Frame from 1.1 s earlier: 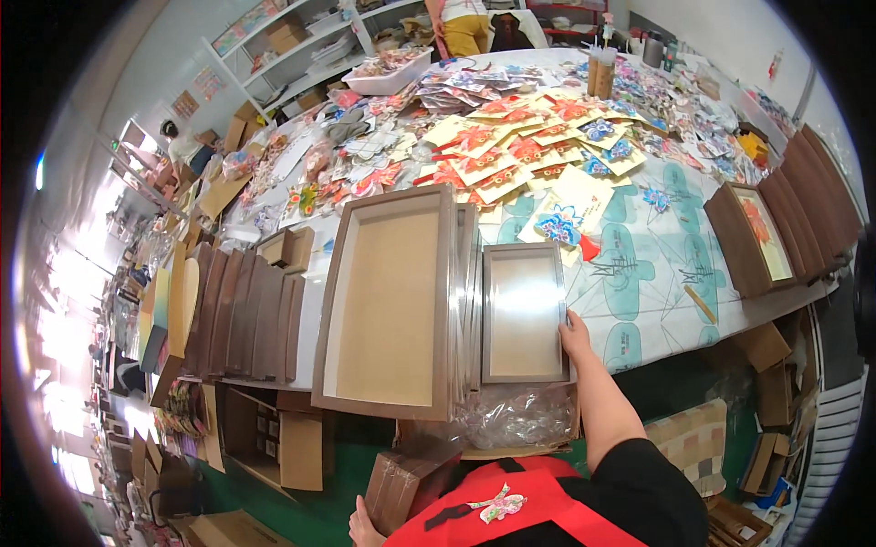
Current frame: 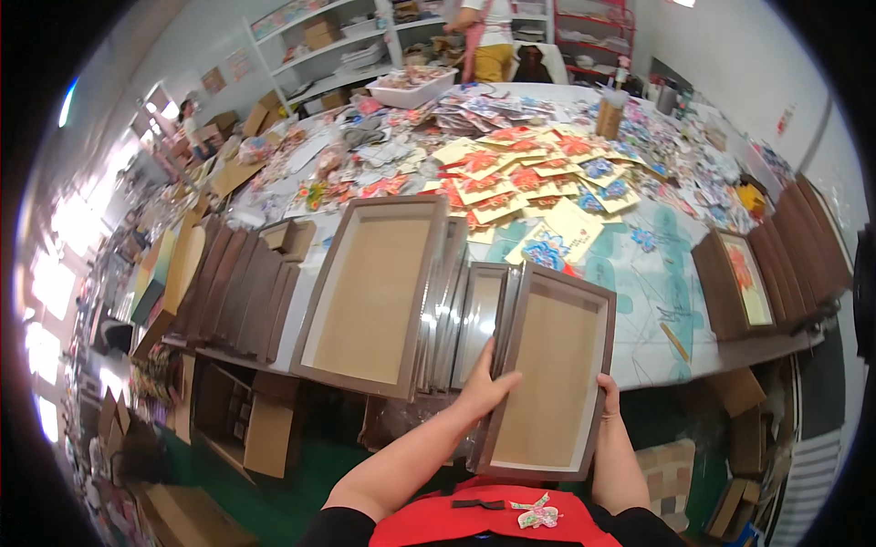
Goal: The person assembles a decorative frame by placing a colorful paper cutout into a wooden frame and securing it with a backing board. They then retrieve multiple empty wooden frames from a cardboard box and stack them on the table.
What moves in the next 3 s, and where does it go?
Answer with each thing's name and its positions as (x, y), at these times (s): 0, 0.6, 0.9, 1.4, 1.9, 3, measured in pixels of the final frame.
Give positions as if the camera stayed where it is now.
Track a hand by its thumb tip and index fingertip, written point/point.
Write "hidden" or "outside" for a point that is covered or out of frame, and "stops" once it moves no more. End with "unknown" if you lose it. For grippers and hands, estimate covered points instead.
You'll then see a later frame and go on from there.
stack of brown wooden frames: (547, 372) (503, 322) (514, 321) (532, 338) hidden hidden
left hand: (518, 376)/(490, 340) (366, 543)/(356, 542) outside outside outside (185, 544)/(185, 544)
right hand: (598, 376)/(576, 370) (549, 315)/(545, 310) (566, 312)/(562, 313) (435, 459)/(438, 453) (351, 446)/(357, 446) (194, 450)/(198, 448)

